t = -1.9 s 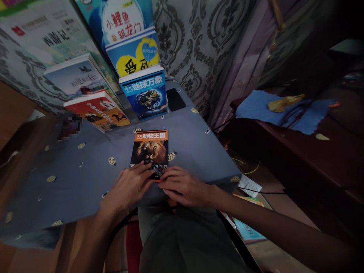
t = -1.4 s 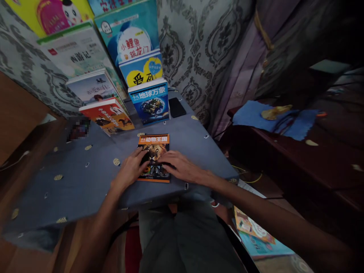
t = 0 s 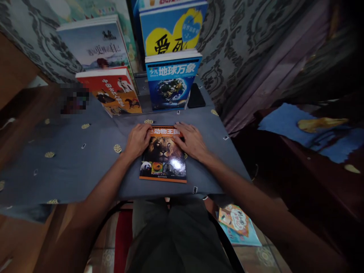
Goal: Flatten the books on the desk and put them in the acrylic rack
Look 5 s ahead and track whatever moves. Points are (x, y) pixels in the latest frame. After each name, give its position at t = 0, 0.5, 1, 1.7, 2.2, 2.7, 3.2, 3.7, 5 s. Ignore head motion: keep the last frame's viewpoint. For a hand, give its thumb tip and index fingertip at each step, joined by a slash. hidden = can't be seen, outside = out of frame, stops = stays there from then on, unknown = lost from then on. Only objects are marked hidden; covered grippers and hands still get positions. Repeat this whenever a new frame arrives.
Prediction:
orange and black book with lion cover: (163, 152) (164, 153) (164, 153) (166, 152) (166, 152) (161, 152) (162, 152) (160, 156) (158, 159)
left hand: (149, 130)/(153, 130) (148, 130)/(153, 129) (148, 130)/(152, 130) (153, 136)/(158, 127) (150, 135)/(158, 127) (149, 135)/(157, 127) (149, 134)/(156, 127) (152, 134)/(155, 134) (149, 183)/(158, 169)
right hand: (174, 135)/(171, 126) (176, 134)/(172, 126) (176, 133)/(172, 126) (169, 136)/(166, 129) (172, 140)/(170, 128) (167, 167)/(163, 150) (160, 199)/(152, 176) (175, 199)/(167, 181) (186, 154)/(176, 146)

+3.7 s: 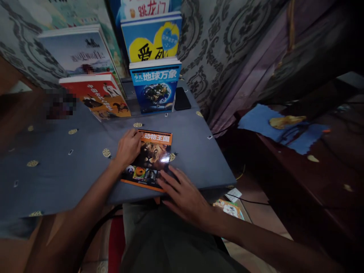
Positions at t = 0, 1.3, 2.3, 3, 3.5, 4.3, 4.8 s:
orange and black book with lion cover: (149, 158) (145, 160) (148, 150) (147, 151) (148, 149) (147, 149) (146, 156)
left hand: (140, 137)/(143, 136) (136, 184)/(145, 171) (156, 157)/(162, 146) (166, 160)/(157, 157) (166, 155)/(163, 158) (170, 161)/(167, 157) (154, 158)/(156, 159)
right hand: (164, 198)/(156, 182) (172, 154)/(163, 147) (165, 136)/(165, 137) (167, 133)/(171, 142) (170, 133)/(173, 144) (169, 147)/(169, 143) (160, 163)/(161, 163)

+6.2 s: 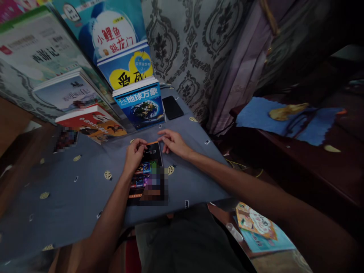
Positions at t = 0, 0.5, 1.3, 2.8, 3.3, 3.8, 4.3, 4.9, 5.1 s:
orange and black book with lion cover: (146, 170) (146, 171) (143, 174) (147, 179) (149, 178) (148, 191) (128, 205) (111, 162) (104, 154)
left hand: (144, 146)/(147, 144) (144, 146)/(147, 144) (152, 200)/(161, 192) (132, 183)/(135, 173) (167, 200)/(158, 180) (151, 211)/(154, 193) (126, 227)/(131, 206) (100, 180)/(100, 175) (96, 170)/(95, 166)
right hand: (161, 139)/(156, 135) (159, 144)/(155, 143) (159, 153)/(154, 151) (161, 167)/(154, 157) (155, 162)/(150, 156) (175, 191)/(165, 183) unknown

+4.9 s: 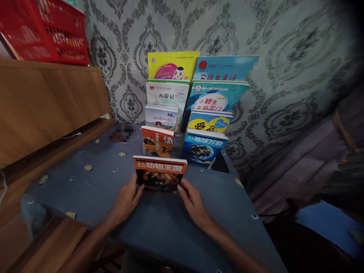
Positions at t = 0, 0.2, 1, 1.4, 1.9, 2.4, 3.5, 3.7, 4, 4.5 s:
orange and black book with lion cover: (159, 174) (156, 164) (155, 163) (155, 163) (153, 164) (153, 164) (154, 165) (153, 163) (150, 152) (158, 131)
left hand: (143, 184)/(142, 179) (142, 173)/(142, 169) (142, 172)/(142, 165) (141, 172)/(142, 165) (142, 173)/(142, 166) (143, 173)/(141, 168) (143, 171)/(142, 164) (142, 169)/(141, 161) (141, 158)/(141, 152) (146, 132)/(146, 125)
right hand: (177, 186)/(172, 185) (173, 176)/(168, 174) (172, 178)/(167, 178) (172, 177)/(167, 177) (172, 178)/(167, 177) (173, 177)/(167, 174) (173, 177)/(168, 167) (172, 174)/(167, 165) (169, 161)/(164, 154) (177, 136)/(172, 130)

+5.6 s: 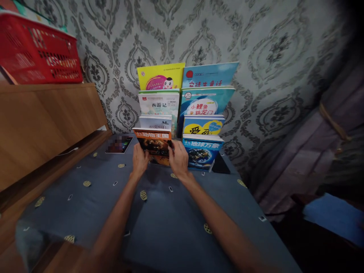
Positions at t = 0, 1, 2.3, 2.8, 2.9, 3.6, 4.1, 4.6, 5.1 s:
left hand: (145, 150)/(145, 144) (144, 147)/(145, 141) (145, 147)/(145, 141) (148, 146)/(145, 142) (148, 146)/(145, 141) (144, 152)/(142, 144) (126, 151)/(122, 149) (129, 150)/(128, 146) (118, 153)/(117, 150)
right hand: (170, 147)/(167, 142) (169, 152)/(169, 142) (169, 153)/(170, 141) (168, 154)/(170, 142) (167, 158)/(170, 145) (159, 165)/(155, 155) (160, 175)/(155, 168) (159, 175)/(155, 171) (159, 175)/(155, 172)

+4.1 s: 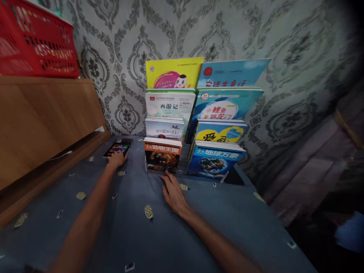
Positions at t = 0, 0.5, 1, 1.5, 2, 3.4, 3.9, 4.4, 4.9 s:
black book with colorful picture grid: (118, 149) (119, 148) (118, 149) (119, 148) (118, 166) (204, 248) (215, 240) (237, 242) (242, 247)
left hand: (127, 156)/(122, 153) (130, 155)/(129, 150) (118, 158)/(116, 154) (120, 156)/(120, 155) (117, 148)/(117, 150) (168, 224)/(169, 227) (183, 223)/(194, 211) (217, 228)/(218, 213) (208, 225)/(215, 212)
right hand: (166, 186)/(160, 177) (165, 185)/(160, 181) (164, 185)/(159, 182) (164, 185)/(159, 181) (164, 185)/(159, 181) (173, 207)/(163, 203) (214, 227)/(201, 212) (226, 227)/(209, 206) (221, 232)/(209, 209)

